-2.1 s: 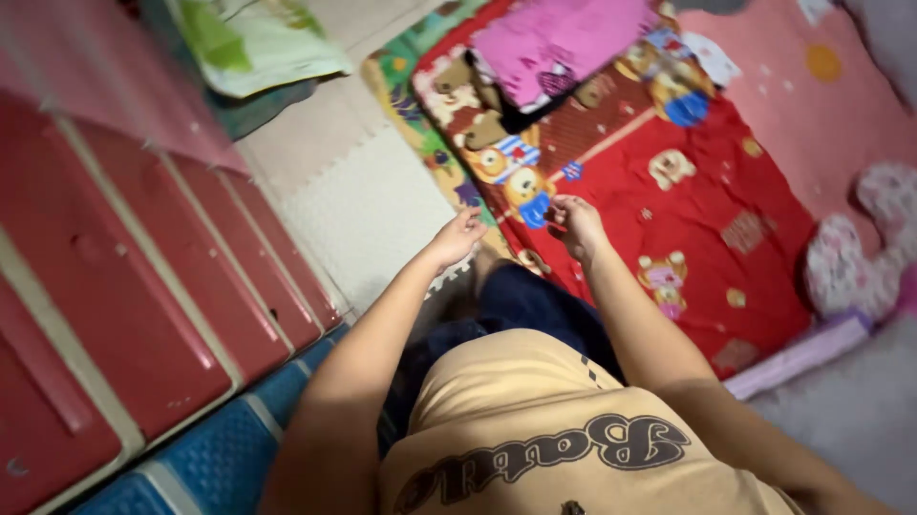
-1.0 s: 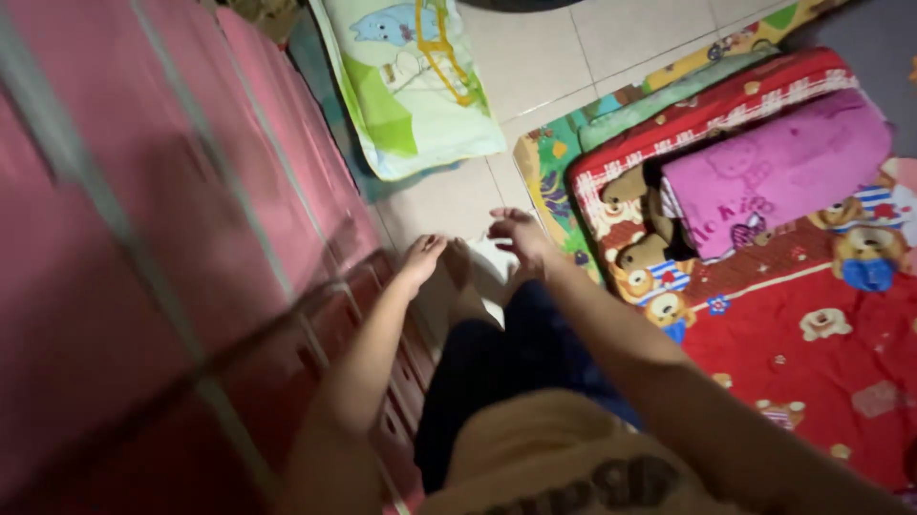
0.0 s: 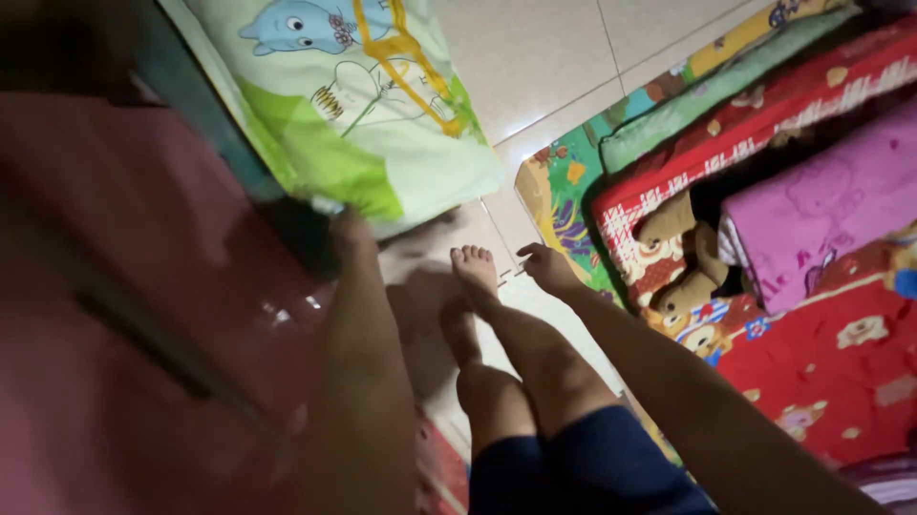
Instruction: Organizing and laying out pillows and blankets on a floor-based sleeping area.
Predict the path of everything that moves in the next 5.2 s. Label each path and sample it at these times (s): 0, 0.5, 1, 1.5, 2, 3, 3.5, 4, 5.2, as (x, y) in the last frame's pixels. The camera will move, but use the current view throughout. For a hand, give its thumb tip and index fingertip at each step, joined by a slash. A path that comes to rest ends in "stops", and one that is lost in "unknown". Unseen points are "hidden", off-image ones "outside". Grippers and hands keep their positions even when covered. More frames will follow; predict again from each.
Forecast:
light green cartoon pillow: (361, 97) (521, 211) outside outside outside outside outside outside outside
left hand: (360, 187)/(359, 193) (654, 303)/(661, 284) outside outside outside outside outside outside outside
right hand: (525, 261)/(519, 249) (615, 398)/(696, 332) outside outside outside outside outside outside outside

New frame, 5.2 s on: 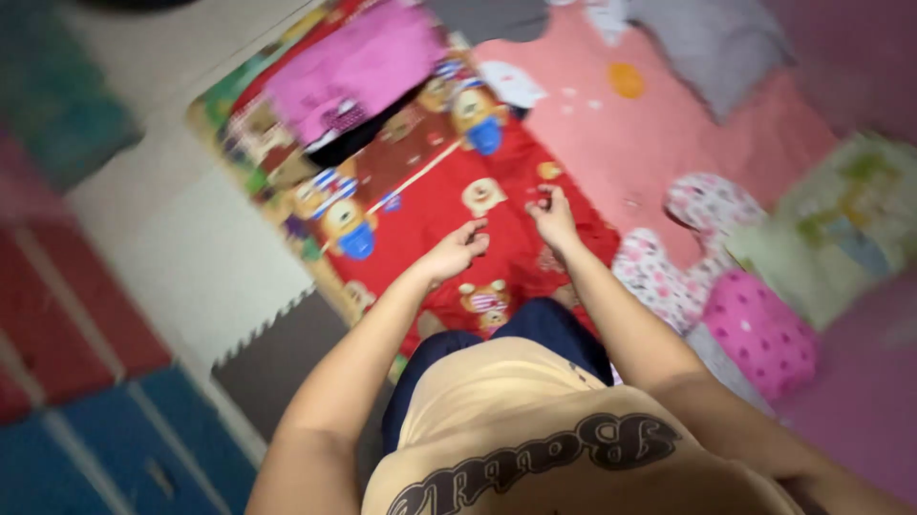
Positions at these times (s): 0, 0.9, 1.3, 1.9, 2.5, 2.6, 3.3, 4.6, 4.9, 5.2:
pink Hello Kitty bedding bundle: (355, 79) (355, 79) (355, 79) (368, 84) (395, 160) (418, 176) outside hidden hidden hidden
left hand: (487, 239)/(488, 222) (323, 176)/(321, 161) (321, 157)/(323, 149) (296, 202)/(303, 204) (305, 131)/(336, 172) (331, 144)/(360, 187) (847, 156)/(837, 134) (296, 214)/(309, 209) (195, 206)/(215, 201) (127, 167)/(147, 164)
right hand: (527, 207)/(540, 188) (339, 142)/(351, 152) (322, 132)/(323, 153) (348, 84)/(360, 88) (385, 142)/(394, 129) (407, 170)/(420, 160) outside (319, 164)/(316, 164) (240, 161)/(236, 165) (214, 114)/(210, 119)

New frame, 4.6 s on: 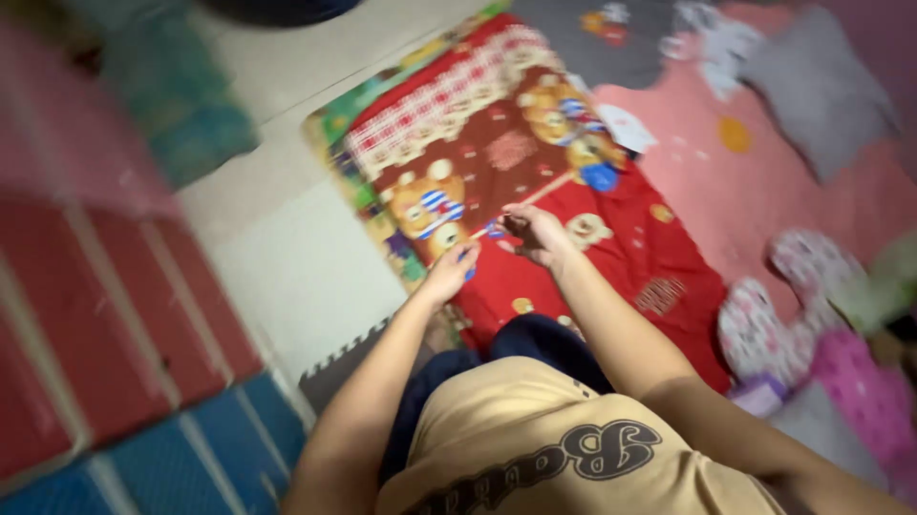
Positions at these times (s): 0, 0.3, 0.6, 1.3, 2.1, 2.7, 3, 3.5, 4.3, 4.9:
teal plaid pillow: (179, 93) (179, 93) (179, 93) (179, 93) (189, 114) (145, 29) (189, 1) outside outside outside
left hand: (476, 251)/(479, 245) (384, 236)/(394, 230) (312, 190)/(324, 187) (176, 139)/(173, 124) (194, 166)/(207, 172) (131, 128)/(162, 133) (146, 97)/(179, 108) outside outside outside
right hand: (514, 207)/(508, 207) (430, 195)/(424, 199) (390, 143)/(385, 147) (218, 105)/(219, 107) (248, 138)/(249, 147) (166, 70)/(175, 74) (208, 34)/(233, 31) (346, 30)/(372, 45) outside outside

